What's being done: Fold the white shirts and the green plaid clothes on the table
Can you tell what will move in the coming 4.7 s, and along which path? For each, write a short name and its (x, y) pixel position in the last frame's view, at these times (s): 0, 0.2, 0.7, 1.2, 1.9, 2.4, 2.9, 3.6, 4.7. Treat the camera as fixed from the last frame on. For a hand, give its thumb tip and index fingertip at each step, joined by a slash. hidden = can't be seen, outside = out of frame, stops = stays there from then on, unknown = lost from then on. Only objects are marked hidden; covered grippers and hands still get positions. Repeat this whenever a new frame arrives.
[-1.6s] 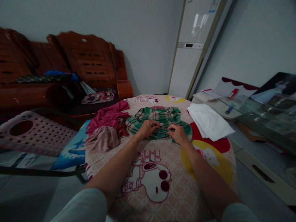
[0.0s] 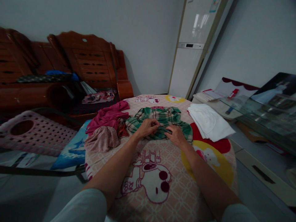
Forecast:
left hand: (158, 127)/(159, 128) (158, 130)/(159, 130) (160, 128)/(159, 131) (159, 127)/(161, 127) (157, 129)/(161, 126) (158, 129)/(161, 126) (157, 130)/(161, 126) (156, 124)/(157, 124) (162, 136)/(162, 137)
right hand: (165, 133)/(164, 131) (167, 132)/(165, 132) (167, 132)/(165, 132) (166, 132)/(165, 134) (165, 131)/(164, 133) (167, 130)/(167, 133) (167, 130)/(167, 133) (176, 126)/(173, 126) unknown

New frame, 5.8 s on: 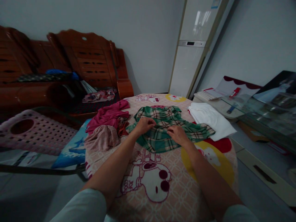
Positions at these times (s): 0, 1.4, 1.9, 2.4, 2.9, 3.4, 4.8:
left hand: (154, 126)/(156, 126) (155, 126)/(155, 129) (157, 129)/(150, 133) (154, 138)/(153, 141) (155, 147)/(158, 146) (160, 140)/(159, 139) (146, 129)/(146, 130)
right hand: (168, 132)/(167, 132) (167, 131)/(166, 134) (169, 134)/(164, 134) (168, 148)/(165, 148) (169, 148)/(167, 147) (168, 136)/(169, 134) (154, 152)/(153, 153)

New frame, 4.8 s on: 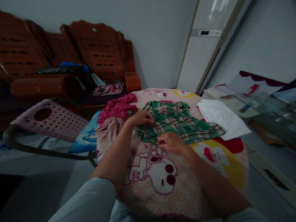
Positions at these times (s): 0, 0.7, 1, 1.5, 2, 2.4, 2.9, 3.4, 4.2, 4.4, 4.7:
green plaid shirt: (172, 122) (171, 123) (171, 124) (172, 124) (173, 126) (173, 126) (170, 128) (167, 126) (168, 124) (164, 126) (164, 128)
left hand: (153, 123)/(153, 124) (143, 129)/(146, 126) (139, 127)/(145, 123) (139, 128)/(141, 125) (137, 128)/(136, 127) (129, 134)/(130, 133) (138, 130)/(137, 133) (131, 122)/(132, 121) (144, 114)/(145, 109) stops
right hand: (161, 146)/(160, 147) (165, 147)/(164, 148) (172, 143)/(169, 143) (174, 140)/(171, 142) (175, 143)/(173, 144) (176, 144)/(174, 146) (168, 146)/(168, 148) (167, 146)/(168, 150) (166, 143)/(167, 148) (169, 125)/(169, 129) (171, 105)/(167, 105)

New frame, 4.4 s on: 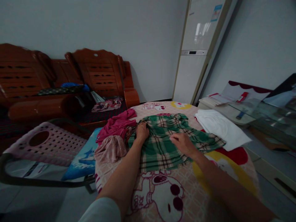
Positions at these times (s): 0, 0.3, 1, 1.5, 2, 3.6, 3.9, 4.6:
green plaid shirt: (166, 139) (165, 141) (167, 144) (167, 147) (169, 145) (167, 134) (168, 138) (168, 134)
left hand: (146, 128)/(147, 123) (146, 129)/(147, 123) (149, 122)/(151, 117) (161, 129)/(157, 126) (151, 124)/(152, 124) unknown
right hand: (171, 139)/(171, 144) (170, 118)/(167, 118) (167, 134)/(166, 134) (173, 131)/(174, 129) (191, 125)/(193, 127) (188, 102)/(190, 99) (181, 117)/(184, 106) (198, 137)/(194, 133)

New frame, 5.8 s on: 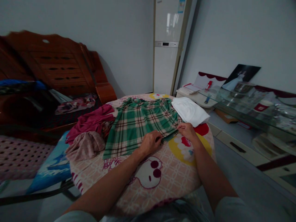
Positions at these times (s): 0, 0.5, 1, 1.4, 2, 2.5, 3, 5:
green plaid shirt: (141, 123) (143, 125) (144, 123) (148, 126) (151, 125) (150, 125) (150, 125) (151, 129)
left hand: (160, 139)/(162, 140) (164, 143)/(163, 146) (164, 141)/(165, 143) (170, 148)/(171, 150) (113, 135)/(113, 136) (117, 140)/(115, 141) (114, 138)/(114, 138) (115, 113)/(115, 111)
right hand: (179, 130)/(176, 130) (180, 132)/(176, 132) (181, 131)/(179, 131) (188, 136)/(187, 138) (148, 148)/(147, 148) (145, 153)/(145, 154) (144, 153)/(147, 157) (142, 161)/(144, 164)

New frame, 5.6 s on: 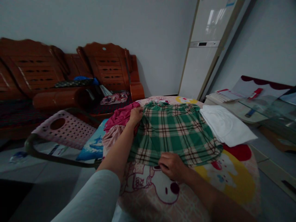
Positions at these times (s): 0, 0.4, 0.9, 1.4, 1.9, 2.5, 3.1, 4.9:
green plaid shirt: (172, 133) (171, 132) (172, 132) (173, 133) (175, 134) (174, 133) (174, 133) (181, 132)
left hand: (141, 113)/(143, 111) (136, 133)/(133, 134) (135, 140)/(133, 139) (129, 145)/(130, 142) (134, 147)/(131, 151) (133, 147)/(129, 156) (133, 150)/(128, 152) (147, 109)/(147, 108)
right hand: (162, 165)/(162, 169) (162, 163)/(161, 166) (162, 162)/(162, 166) (161, 166)/(163, 170) (159, 168)/(160, 170) (165, 158)/(162, 160) (156, 172)/(155, 166) (155, 142)/(159, 149)

